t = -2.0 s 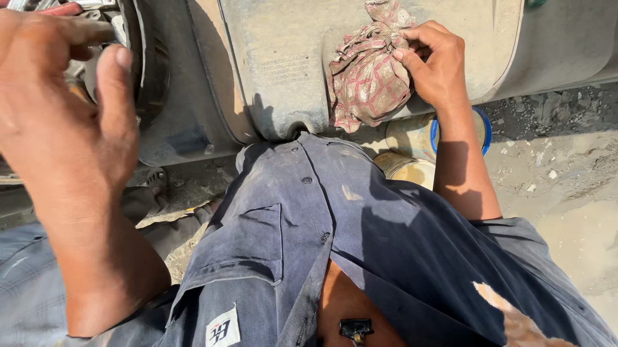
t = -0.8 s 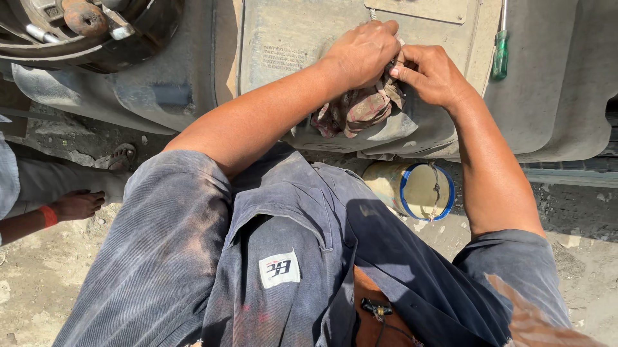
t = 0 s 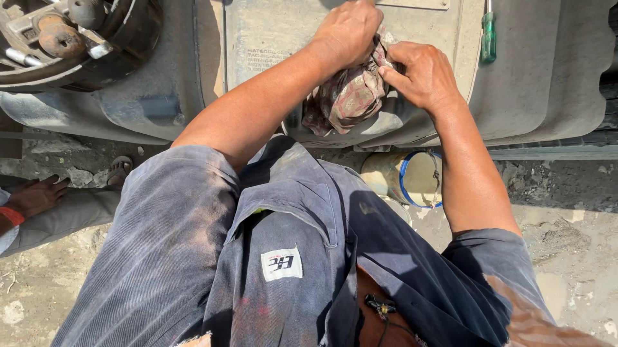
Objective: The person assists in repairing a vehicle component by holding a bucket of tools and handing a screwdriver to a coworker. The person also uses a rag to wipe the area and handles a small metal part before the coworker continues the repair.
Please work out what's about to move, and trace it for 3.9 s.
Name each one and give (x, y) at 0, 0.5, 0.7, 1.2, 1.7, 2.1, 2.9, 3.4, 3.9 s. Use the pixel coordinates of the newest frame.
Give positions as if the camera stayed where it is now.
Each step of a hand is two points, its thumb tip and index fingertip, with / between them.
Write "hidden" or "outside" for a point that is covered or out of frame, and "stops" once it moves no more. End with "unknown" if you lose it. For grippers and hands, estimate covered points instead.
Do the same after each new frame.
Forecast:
red-and-white patterned rag: (350, 93) (363, 77) (357, 85) (352, 84) (362, 86) (322, 149) hidden hidden hidden
left hand: (368, 39)/(369, 27) (364, 42)/(351, 32) (366, 53)/(364, 35) (360, 25)/(366, 21) (263, 6)/(269, 5) (263, 141)/(258, 131) (226, 122)/(220, 77) (200, 153)/(213, 111) (227, 128)/(231, 97)
right hand: (384, 72)/(401, 68) (415, 45)/(420, 50) (387, 65)/(385, 47) (387, 59)/(400, 54) (500, 126)/(487, 131) (368, 151)/(368, 145) unknown

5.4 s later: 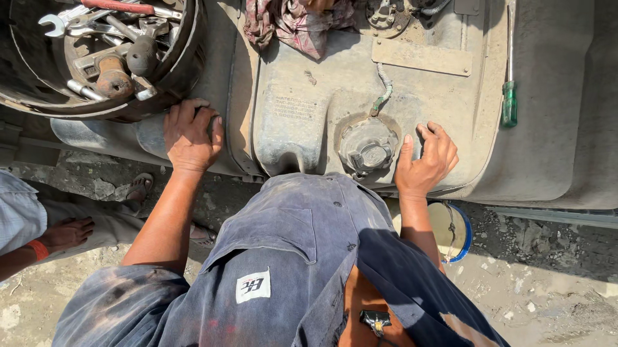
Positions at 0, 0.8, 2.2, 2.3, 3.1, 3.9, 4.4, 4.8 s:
left hand: (218, 122)/(215, 115) (212, 117)/(211, 111) (275, 138)/(264, 118) (277, 143)/(265, 122) (297, 140)/(286, 119) (289, 148)/(288, 132) (279, 161)/(274, 148) (274, 158)/(270, 145)
right hand: (406, 137)/(419, 128) (406, 140)/(415, 132) (442, 147)/(453, 144) (440, 145)/(451, 141) (492, 101)/(507, 90) (475, 162)/(484, 152) (464, 166)/(468, 157) (465, 171)/(466, 163)

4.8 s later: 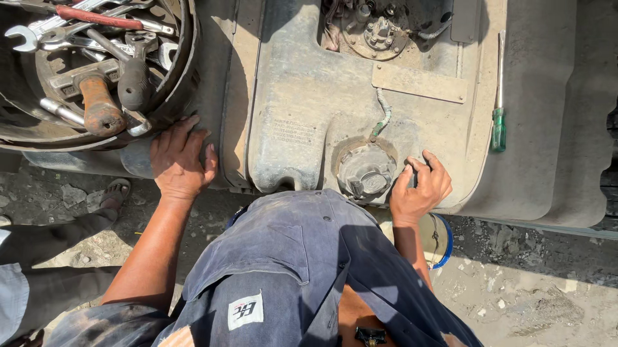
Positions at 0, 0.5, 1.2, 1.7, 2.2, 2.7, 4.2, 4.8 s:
left hand: (210, 148)/(205, 133) (213, 149)/(209, 137) (220, 147)/(218, 133) (300, 31)/(295, 15) (317, 96)/(315, 77) (254, 139)/(251, 122) (243, 149)/(241, 134) (243, 150)/(241, 137)
right hand: (407, 169)/(408, 161) (410, 173)/(411, 164) (411, 172)/(413, 163) (410, 177)/(412, 168) (434, 130)/(435, 120) (406, 31)/(400, 23) (413, 19)/(402, 12) (420, 21)/(429, 21)

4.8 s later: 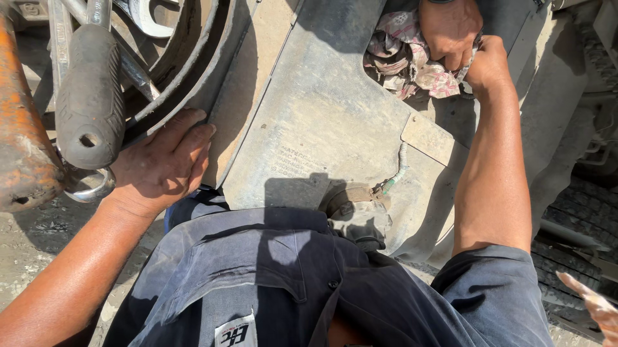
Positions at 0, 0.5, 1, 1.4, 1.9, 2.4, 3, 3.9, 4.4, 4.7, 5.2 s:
small metal hose clamp: hidden hidden hidden hidden (386, 117) (333, 161) (334, 162) (337, 169) (333, 166) stops
left hand: (204, 149)/(206, 130) (248, 117)/(248, 95) outside outside (370, 128)/(410, 99) (336, 177)/(350, 139) (332, 175)/(339, 153) (335, 178)/(333, 166) (329, 171)/(327, 162) (329, 174)/(328, 163) (329, 169)/(326, 158)
right hand: (454, 50)/(460, 53) (465, 106)/(472, 92) (403, 201)/(419, 190) (393, 202)/(404, 191) (384, 188)/(397, 179) (342, 160)/(344, 149) (336, 166)/(339, 154) (335, 171)/(344, 168) (335, 167)/(343, 167) (333, 168)/(342, 169) (335, 168)/(343, 163)

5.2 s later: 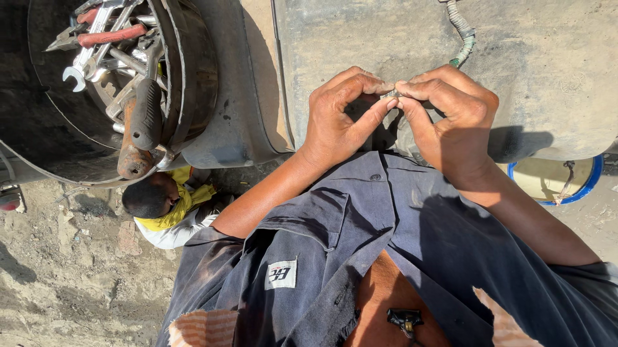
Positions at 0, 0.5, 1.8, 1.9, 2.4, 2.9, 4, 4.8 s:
small metal hose clamp: (392, 94) (384, 93) (387, 98) (383, 99) (370, 93) (357, 58) outside outside
left hand: (392, 101)/(384, 90) (376, 84)/(376, 88) (385, 113)/(384, 91) (376, 103)/(379, 84) (355, 85)/(369, 80) (349, 55)/(352, 45) (247, 91)/(234, 62) (226, 124)/(218, 116)
right hand: (397, 96)/(401, 87) (399, 97)/(393, 78) (399, 97)/(398, 78) (399, 99)/(398, 76) (386, 112)/(387, 90) (389, 112)/(389, 85) (393, 118)/(393, 93) (381, 104)/(376, 95)

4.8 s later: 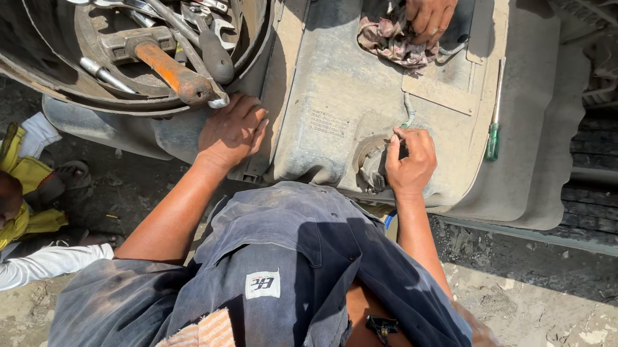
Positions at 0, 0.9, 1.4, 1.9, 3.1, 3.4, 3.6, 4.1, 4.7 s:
left hand: (264, 122)/(261, 113) (270, 142)/(268, 139) (268, 150)/(263, 147) stops
right hand: (396, 138)/(396, 131) (406, 155)/(409, 149) (397, 157)/(400, 148) (396, 160)/(398, 152) (398, 159)/(400, 151) stops

